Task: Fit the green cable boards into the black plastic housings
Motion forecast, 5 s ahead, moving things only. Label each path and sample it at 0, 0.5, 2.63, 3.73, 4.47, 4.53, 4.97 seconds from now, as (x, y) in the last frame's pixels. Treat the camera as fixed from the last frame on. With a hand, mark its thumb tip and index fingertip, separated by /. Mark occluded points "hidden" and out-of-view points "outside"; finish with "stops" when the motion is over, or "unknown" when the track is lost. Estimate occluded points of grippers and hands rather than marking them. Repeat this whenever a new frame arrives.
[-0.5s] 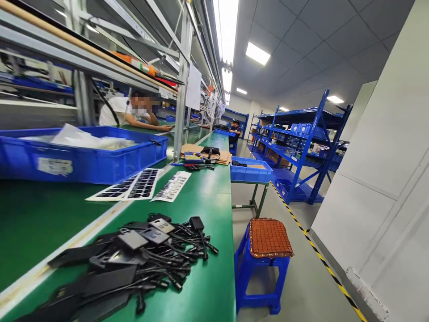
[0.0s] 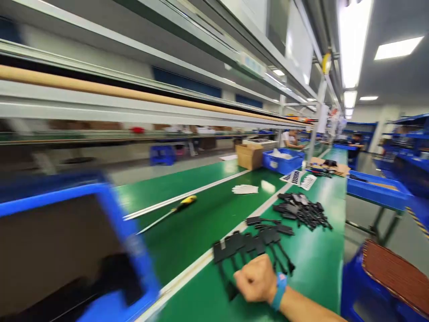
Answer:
right hand: (235, 274)/(245, 282) outside unknown

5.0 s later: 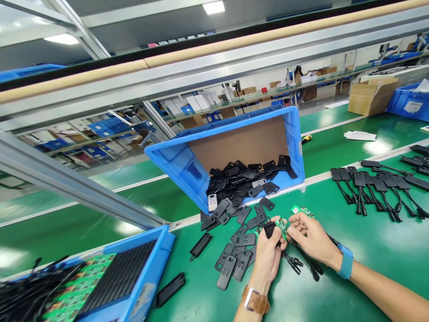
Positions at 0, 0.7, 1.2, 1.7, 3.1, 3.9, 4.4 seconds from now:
left hand: (281, 226)/(279, 219) (291, 230)/(285, 223) (289, 226)/(282, 218) (277, 222)/(276, 215) (274, 221)/(280, 221) (275, 222)/(282, 217) (284, 226)/(283, 215)
right hand: (288, 229)/(288, 227) (290, 225)/(289, 230) (296, 218)/(299, 225) (305, 187)/(305, 189) (288, 242)/(285, 244) (287, 241)/(283, 242) (287, 240)/(279, 236)

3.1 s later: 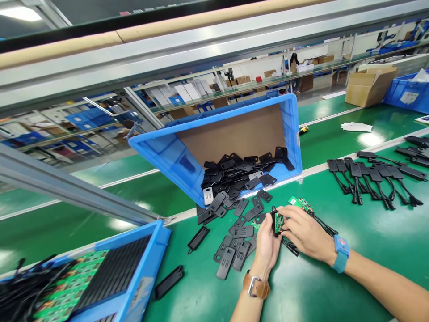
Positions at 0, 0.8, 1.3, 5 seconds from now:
left hand: (272, 213)/(278, 212) (273, 214)/(280, 209) (282, 218)/(281, 206) (272, 214)/(288, 214)
right hand: (286, 232)/(283, 235) (284, 232)/(281, 233) (284, 231)/(277, 227) (291, 203)/(292, 205)

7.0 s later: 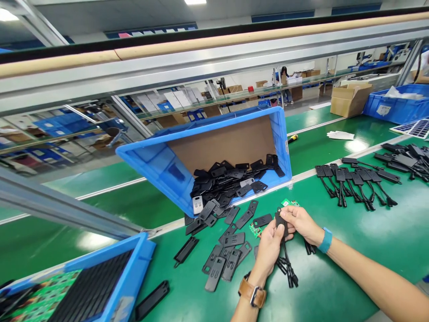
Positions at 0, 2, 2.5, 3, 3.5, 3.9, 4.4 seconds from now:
black plastic housing shell: (151, 301) hidden (236, 222) (269, 219) (265, 226) (269, 227) (270, 227)
green circuit board with cable: hidden (297, 206) (295, 197) (279, 215) (273, 219) (276, 221) (276, 221)
right hand: (281, 214)/(282, 218) (298, 197)/(304, 202) (293, 201)/(299, 200) (281, 217)/(283, 216) (275, 222)/(279, 222) (279, 219)/(275, 214) (279, 219)/(275, 219)

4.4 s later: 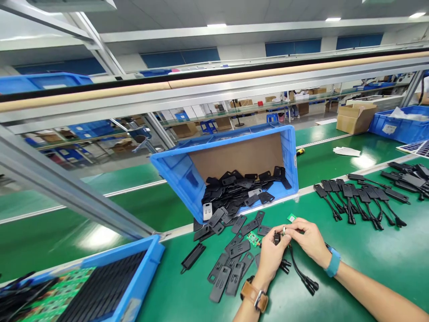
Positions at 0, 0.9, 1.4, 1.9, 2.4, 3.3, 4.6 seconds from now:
left hand: (291, 234)/(289, 228) (290, 235)/(290, 227) (292, 236)/(291, 230) (279, 227)/(284, 224) (272, 226)/(277, 222) (275, 228)/(282, 232) (269, 224)/(277, 224)
right hand: (286, 230)/(283, 230) (286, 229)/(286, 232) (288, 229)/(291, 236) (299, 199)/(302, 203) (278, 248)/(278, 234) (282, 242)/(280, 244) (281, 240)/(278, 239)

